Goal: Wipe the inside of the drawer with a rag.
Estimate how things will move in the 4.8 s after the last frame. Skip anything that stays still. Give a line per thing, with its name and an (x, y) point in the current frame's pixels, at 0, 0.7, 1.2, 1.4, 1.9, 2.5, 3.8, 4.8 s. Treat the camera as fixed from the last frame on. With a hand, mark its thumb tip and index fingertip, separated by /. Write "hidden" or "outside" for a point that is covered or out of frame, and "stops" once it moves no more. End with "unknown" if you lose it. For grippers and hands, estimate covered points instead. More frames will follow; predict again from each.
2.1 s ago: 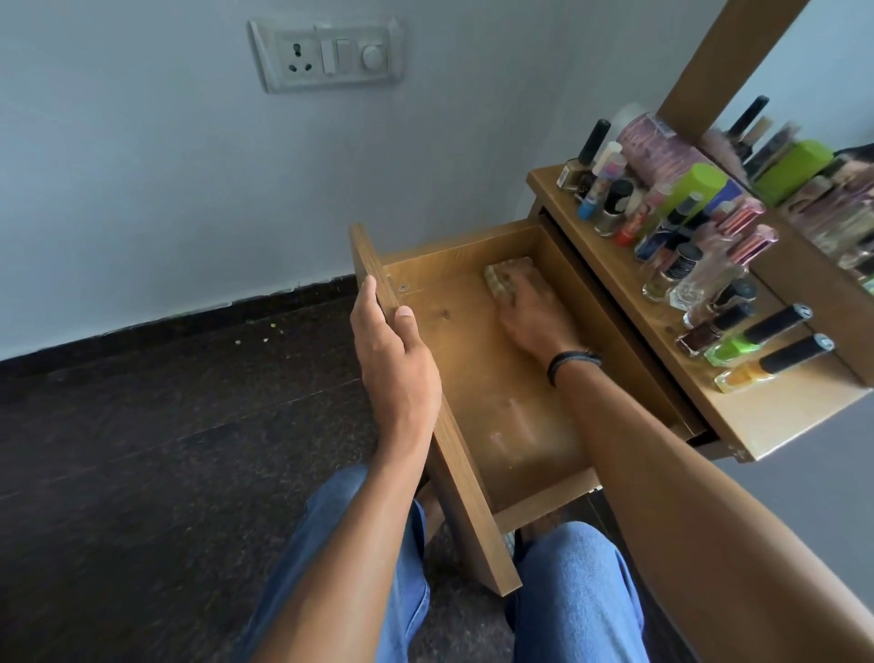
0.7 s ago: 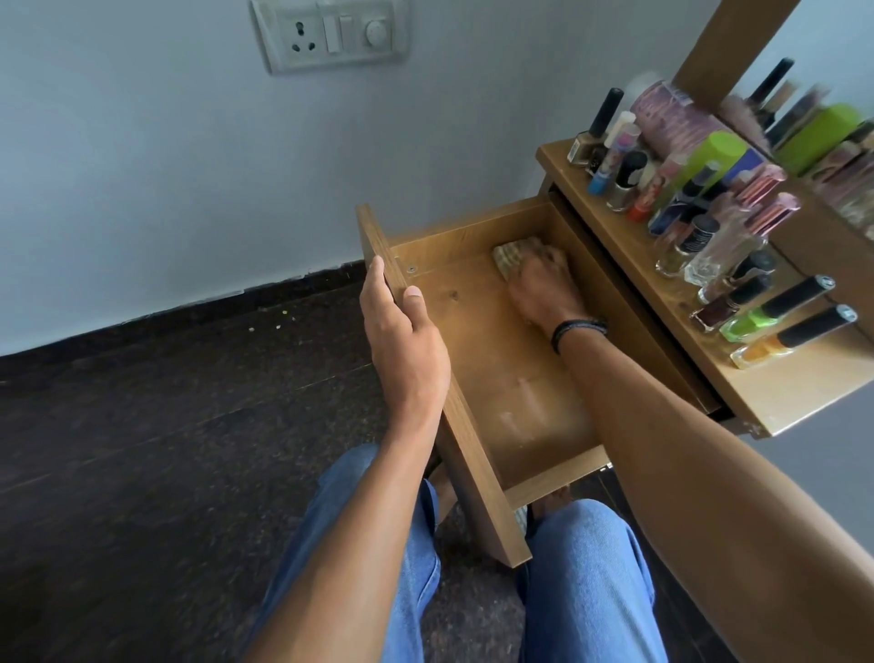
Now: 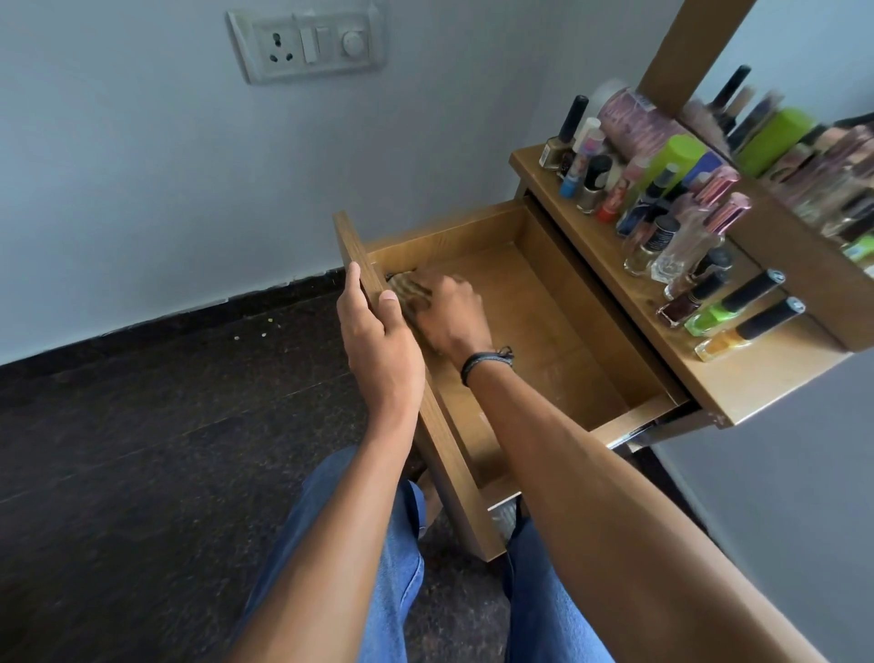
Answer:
checkered rag: (407, 288) (471, 292) (508, 305) (517, 315) (476, 347) (458, 390) (559, 365) (508, 394)
right hand: (410, 296)/(412, 277) (469, 311)/(474, 305) (521, 316)/(492, 281) (525, 335)/(519, 311) (481, 352)/(475, 316) (488, 404)/(462, 386) (561, 396)/(567, 368) (511, 435)/(514, 395)

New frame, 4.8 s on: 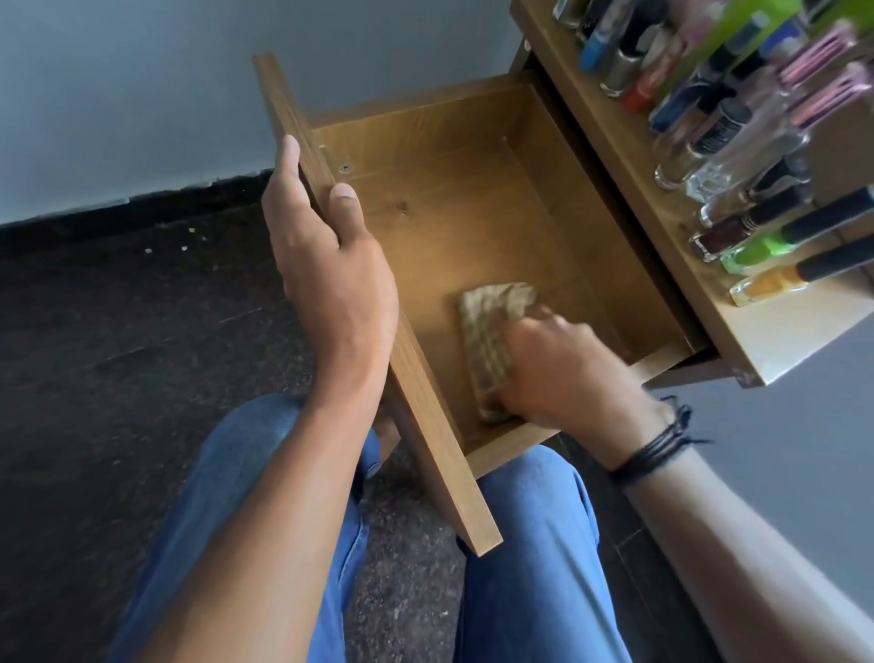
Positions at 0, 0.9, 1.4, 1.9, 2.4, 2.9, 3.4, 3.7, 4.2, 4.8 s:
checkered rag: (490, 335) (562, 295) (482, 307) (561, 286) (471, 312) (557, 291) (551, 289) (551, 287) (451, 316) (554, 289)
right hand: (492, 385)/(496, 336) (574, 341)/(558, 263) (527, 358)/(515, 325) (594, 319)/(584, 258) (498, 346)/(499, 289) (602, 312)/(590, 255) (574, 339)/(571, 277) (567, 330)/(566, 284) (475, 351)/(479, 305) (581, 321)/(580, 262)

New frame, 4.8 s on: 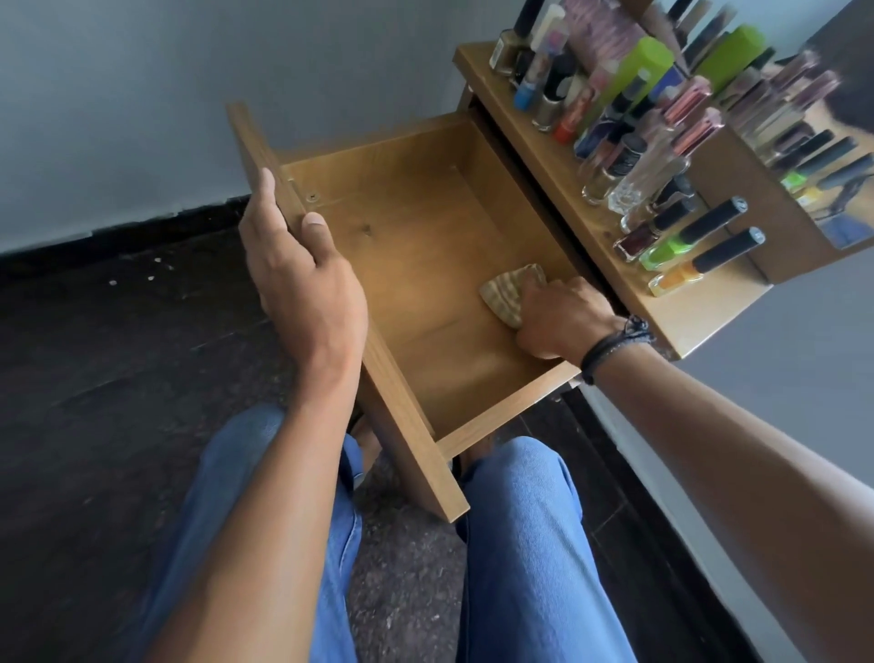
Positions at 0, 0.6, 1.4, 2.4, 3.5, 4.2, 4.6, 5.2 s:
checkered rag: (509, 294) (409, 346) (503, 304) (511, 298) (501, 279) (511, 288) (509, 295) (507, 295)
left hand: (300, 220)/(259, 175) (300, 222)/(259, 178) (301, 220)/(257, 176) (319, 220)/(281, 176) stops
right hand: (534, 321)/(530, 270) (436, 368)/(433, 323) (530, 351)/(511, 280) (552, 313)/(532, 255) (539, 322)/(538, 281) (545, 317)/(543, 320) (546, 316)/(544, 324) (544, 329)/(543, 310)

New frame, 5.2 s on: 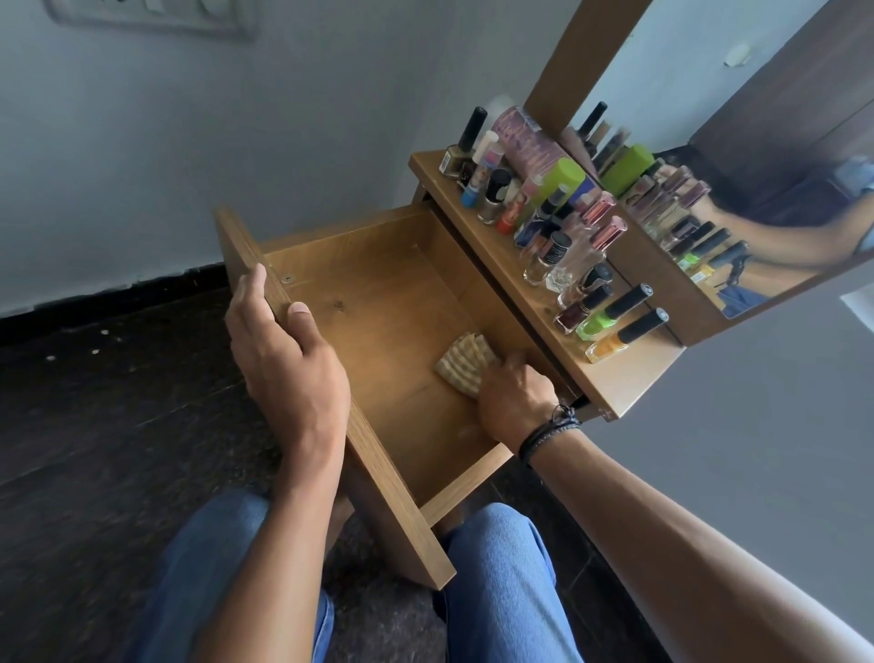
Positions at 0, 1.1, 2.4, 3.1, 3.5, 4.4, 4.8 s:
checkered rag: (466, 362) (451, 368) (465, 367) (411, 386) (420, 400) (468, 373) (375, 369)
right hand: (501, 393)/(498, 375) (476, 400)/(481, 380) (493, 392)/(499, 377) (415, 433)/(423, 416) (418, 435)/(427, 395) (471, 408)/(477, 369) (385, 412)/(379, 348)

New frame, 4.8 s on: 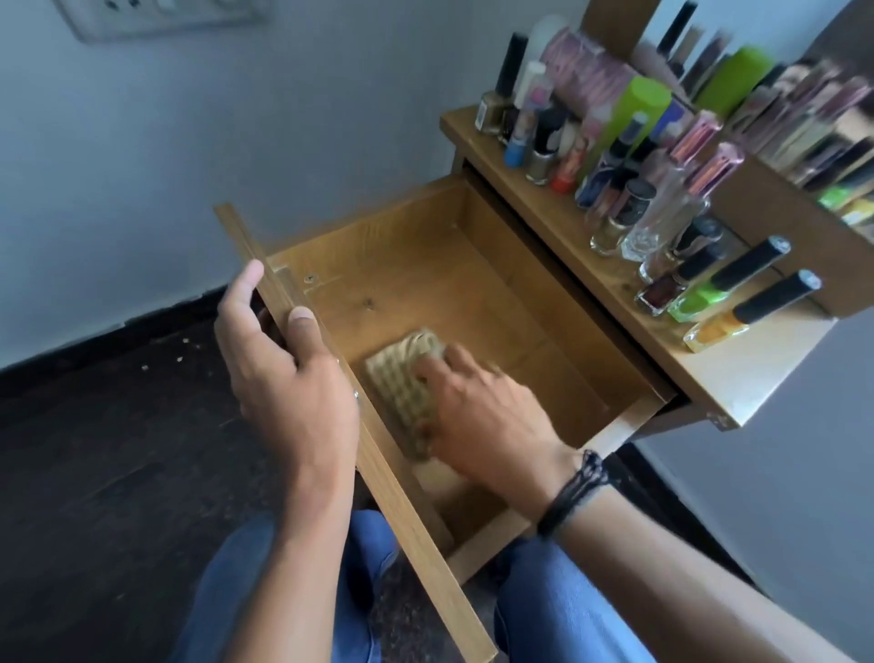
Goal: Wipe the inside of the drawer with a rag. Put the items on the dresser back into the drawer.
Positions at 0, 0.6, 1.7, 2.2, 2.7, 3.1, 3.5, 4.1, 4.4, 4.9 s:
checkered rag: (403, 380) (364, 290) (545, 416) outside (747, 258) (765, 278) stops
green nail polish bottle: (712, 291) (712, 291) (712, 291) (712, 291) (712, 291) (712, 291) (716, 285) (756, 293) (779, 283) (461, 329)
yellow nail polish bottle: (732, 321) (732, 321) (732, 321) (732, 321) (732, 321) (732, 321) (736, 310) (782, 320) (808, 315) (483, 342)
left hand: (290, 313)/(251, 265) (291, 308)/(252, 260) (381, 306)/(360, 247) (545, 385)/(544, 338) (566, 398)/(556, 338) (572, 398)/(559, 338) (569, 392)/(558, 333) (561, 386)/(560, 331) (527, 350)/(553, 320) (298, 341)/(312, 263)
right hand: (430, 420)/(418, 347) (387, 323)/(376, 281) (547, 439)/(563, 432) outside (769, 286)/(784, 251) (819, 326)/(838, 284) (683, 302)/(719, 301) (723, 303)/(765, 315) (724, 291)/(782, 320) (430, 347)/(476, 347)

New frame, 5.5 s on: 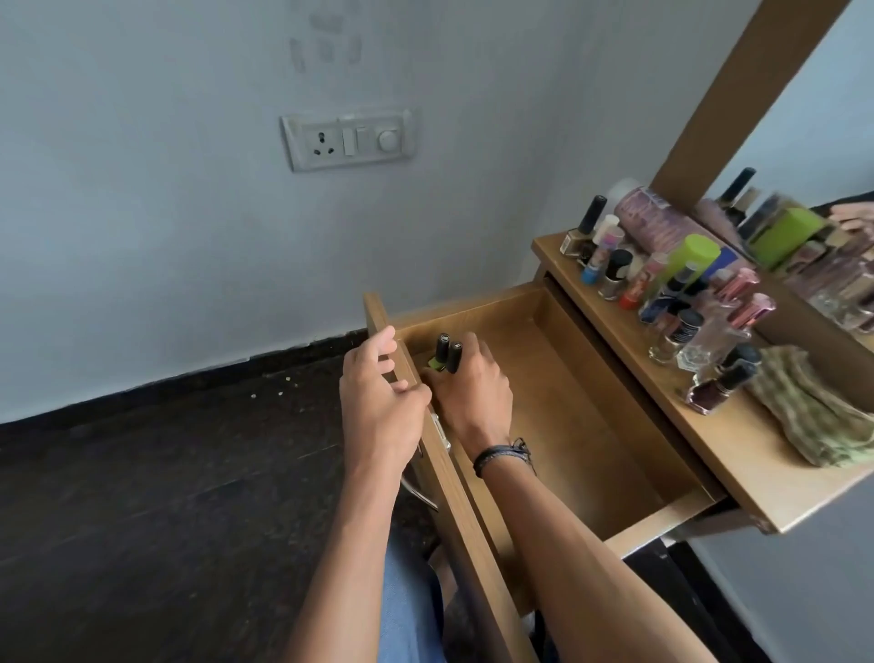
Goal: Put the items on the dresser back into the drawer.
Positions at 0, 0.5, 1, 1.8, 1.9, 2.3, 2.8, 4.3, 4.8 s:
green nail polish bottle: (440, 355) (436, 356) (418, 344) stops
yellow nail polish bottle: (453, 361) (448, 367) (428, 360) stops
dark maroon nail polish bottle: (714, 391) (714, 391) (714, 391) (714, 391) (714, 391) (715, 388) (717, 384) (440, 340) (440, 342)
left hand: (420, 388)/(393, 322) (423, 385)/(395, 322) (423, 383)/(395, 322) (419, 385)/(395, 323) (418, 386)/(396, 324) (492, 401)/(515, 352) (557, 424)/(585, 386) (436, 371)/(417, 325) (441, 367)/(415, 320)
right hand: (428, 365)/(454, 356) (438, 388)/(448, 360) (438, 382)/(431, 351) (437, 380)/(429, 349) (444, 381)/(442, 342) (730, 404)/(731, 391) (702, 376)/(735, 383) (460, 358)/(450, 346) (436, 377)/(445, 343)

